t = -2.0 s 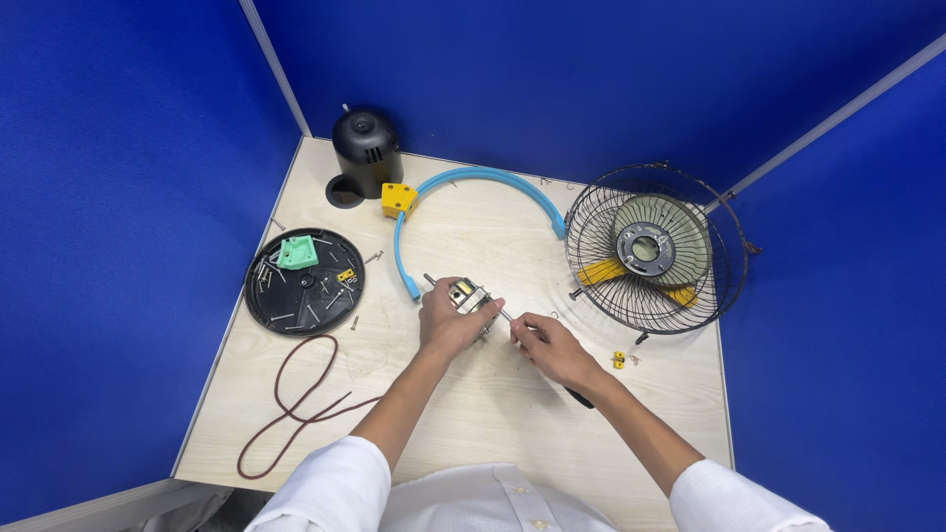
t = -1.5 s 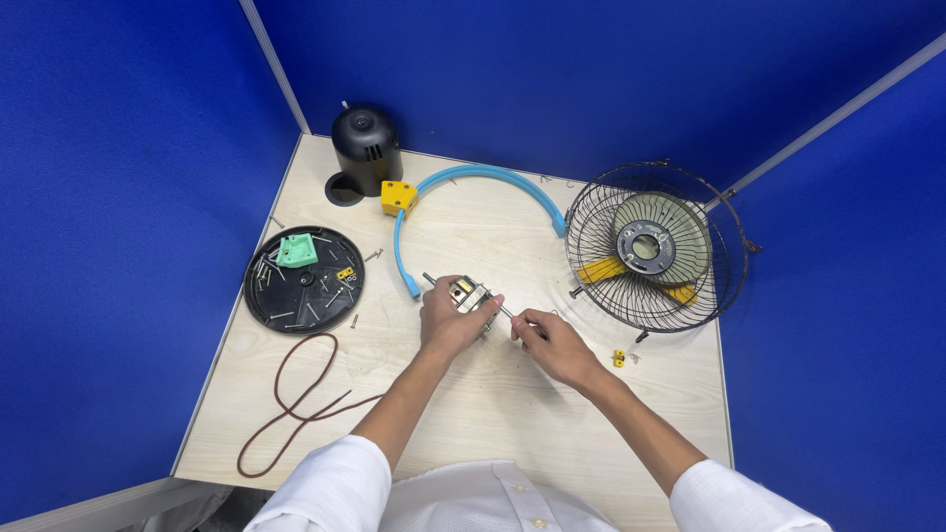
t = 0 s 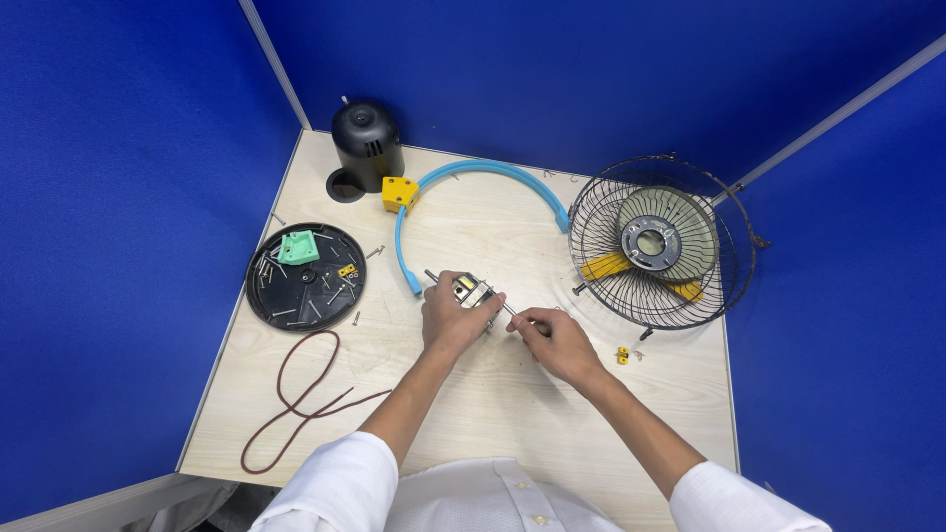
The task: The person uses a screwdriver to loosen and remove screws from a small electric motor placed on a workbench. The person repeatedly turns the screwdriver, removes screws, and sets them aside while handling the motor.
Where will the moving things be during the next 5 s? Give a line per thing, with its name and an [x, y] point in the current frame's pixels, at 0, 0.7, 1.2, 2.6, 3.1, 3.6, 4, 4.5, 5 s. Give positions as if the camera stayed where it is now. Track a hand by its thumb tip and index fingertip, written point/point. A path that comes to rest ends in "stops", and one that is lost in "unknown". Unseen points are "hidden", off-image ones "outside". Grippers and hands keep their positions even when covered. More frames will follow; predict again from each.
small metal electric motor: [471, 297] [468, 293] [469, 293] [474, 316] [476, 315] [479, 313] [480, 313] [468, 312] [469, 314]
black-handled screwdriver: [541, 330] [548, 340] [552, 339] [553, 348] [549, 347] stops
left hand: [505, 300]/[465, 282] [494, 288]/[461, 283] [496, 290]/[461, 282] [481, 282]/[467, 289] [482, 279]/[467, 288] [484, 281]/[468, 286] [488, 278]/[467, 288] [473, 281]/[474, 284] [479, 286]/[472, 286]
right hand: [513, 322]/[511, 334] [523, 343]/[517, 311] [559, 335]/[558, 364] [564, 347]/[553, 383] [556, 347]/[549, 374] [547, 357]/[545, 371] [544, 364]/[546, 371] [551, 341]/[535, 363] [550, 344]/[551, 375]

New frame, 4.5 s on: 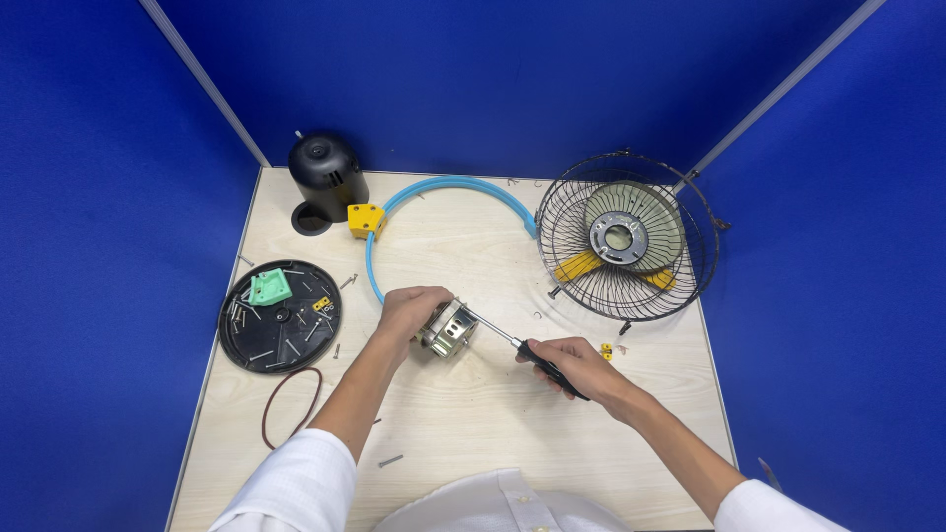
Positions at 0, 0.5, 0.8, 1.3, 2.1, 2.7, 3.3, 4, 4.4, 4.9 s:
black-handled screwdriver: [526, 349] [524, 348] [519, 366] [519, 347] [523, 344] [522, 346] [519, 353] stops
left hand: [447, 295]/[450, 298] [454, 299]/[448, 300] [456, 316]/[447, 315] [447, 289]/[433, 300] [447, 298]/[441, 303] [446, 298]/[436, 303] stops
right hand: [529, 343]/[518, 367] [529, 346]/[535, 376] [523, 366]/[527, 390] [520, 349]/[518, 360] [519, 356]/[525, 356] [528, 352]/[527, 352] [516, 356]/[521, 387] [540, 354]/[527, 377] [531, 362]/[517, 357] [549, 345]/[525, 355]

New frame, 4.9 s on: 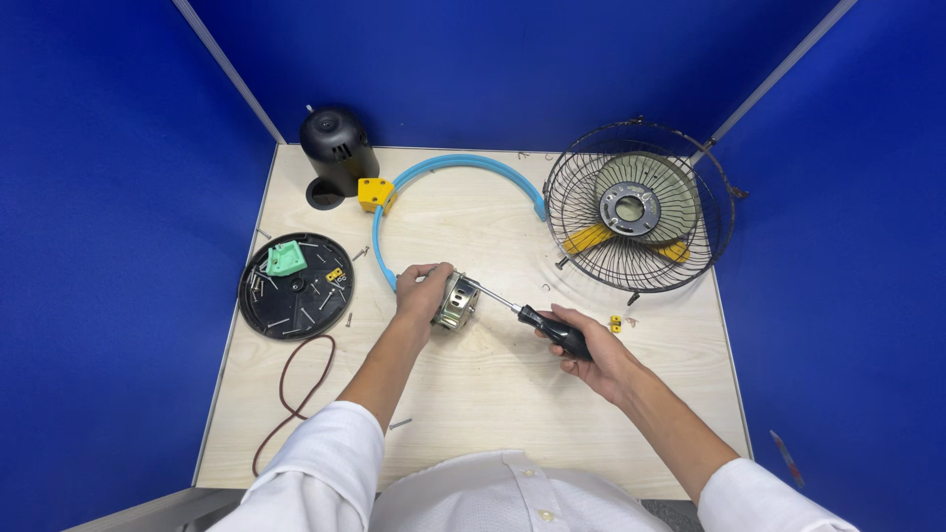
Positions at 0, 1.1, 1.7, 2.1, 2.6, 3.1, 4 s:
black-handled screwdriver: [529, 316] [534, 300] stops
right hand: [556, 307]/[533, 318] [550, 304]/[544, 314] [555, 307]/[546, 297] [566, 286]/[555, 329] [559, 308]/[554, 300] [575, 295]/[556, 314] [577, 296]/[552, 313]

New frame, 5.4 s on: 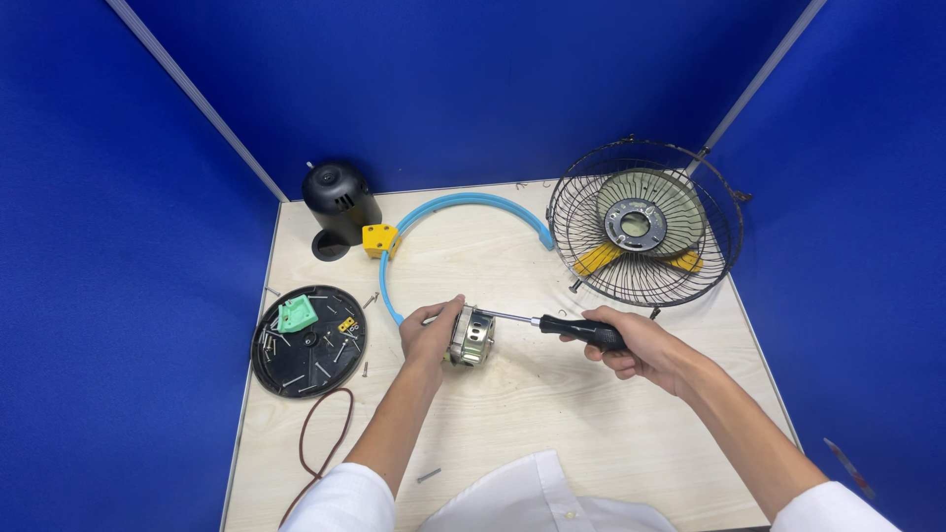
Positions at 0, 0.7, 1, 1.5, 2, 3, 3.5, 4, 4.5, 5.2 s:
left hand: [462, 299]/[452, 309] [461, 299]/[451, 311] [456, 297]/[452, 313] [457, 298]/[451, 308] [458, 295]/[453, 311] [458, 299]/[451, 310] [456, 300]/[449, 310] [458, 300]/[451, 310] [461, 294]/[450, 312] [448, 286]/[445, 294]
right hand: [588, 313]/[565, 346] [576, 333]/[572, 345] [576, 343]/[570, 333] [587, 315]/[566, 329] [579, 329]/[574, 332] [582, 325]/[571, 312] [588, 315]/[567, 326] [582, 332]/[572, 320] [588, 302]/[573, 329] [580, 319]/[567, 320]

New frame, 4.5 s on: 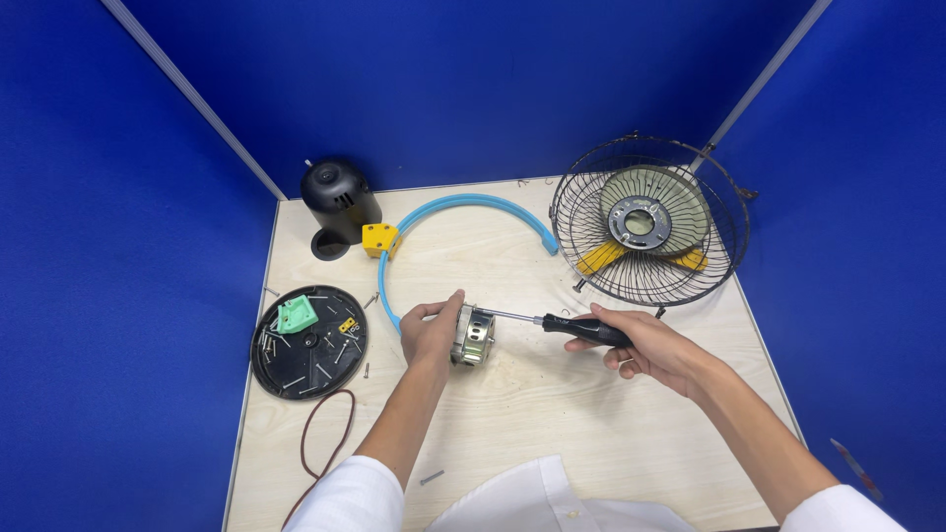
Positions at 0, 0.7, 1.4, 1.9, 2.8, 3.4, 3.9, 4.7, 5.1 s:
small metal electric motor: [470, 335] [461, 322] [464, 317] [465, 321] [468, 322] [466, 330] stops
black-handled screwdriver: [553, 322] [550, 314] [550, 307] [549, 319] [550, 326] [547, 336] stops
left hand: [462, 294]/[451, 312] [449, 286]/[445, 295] [456, 287]/[445, 292] [456, 289]/[449, 294] [459, 288]/[452, 296] [457, 295]/[447, 303] [458, 296]/[448, 306] [451, 288]/[454, 310] [452, 299]/[454, 311]
right hand: [590, 303]/[575, 330] [582, 320]/[569, 321] [589, 290]/[581, 326] [580, 320]/[558, 320] [566, 344]/[568, 345] [573, 347]/[573, 355] [575, 340]/[574, 371] [585, 346]/[568, 360] [586, 345]/[569, 358]

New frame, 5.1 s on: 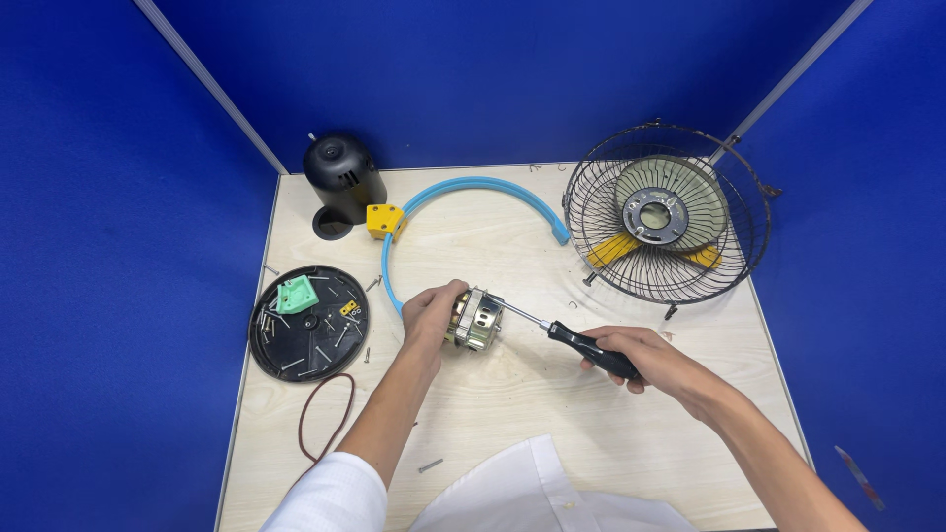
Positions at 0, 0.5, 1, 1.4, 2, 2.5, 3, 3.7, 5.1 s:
right hand: [602, 338]/[582, 350] [595, 336]/[579, 333] [588, 338]/[573, 321] [593, 319]/[574, 337] [581, 324]/[572, 337] [579, 337]/[573, 324] [570, 329]/[575, 354] [569, 338]/[568, 345] [555, 338]/[565, 346]

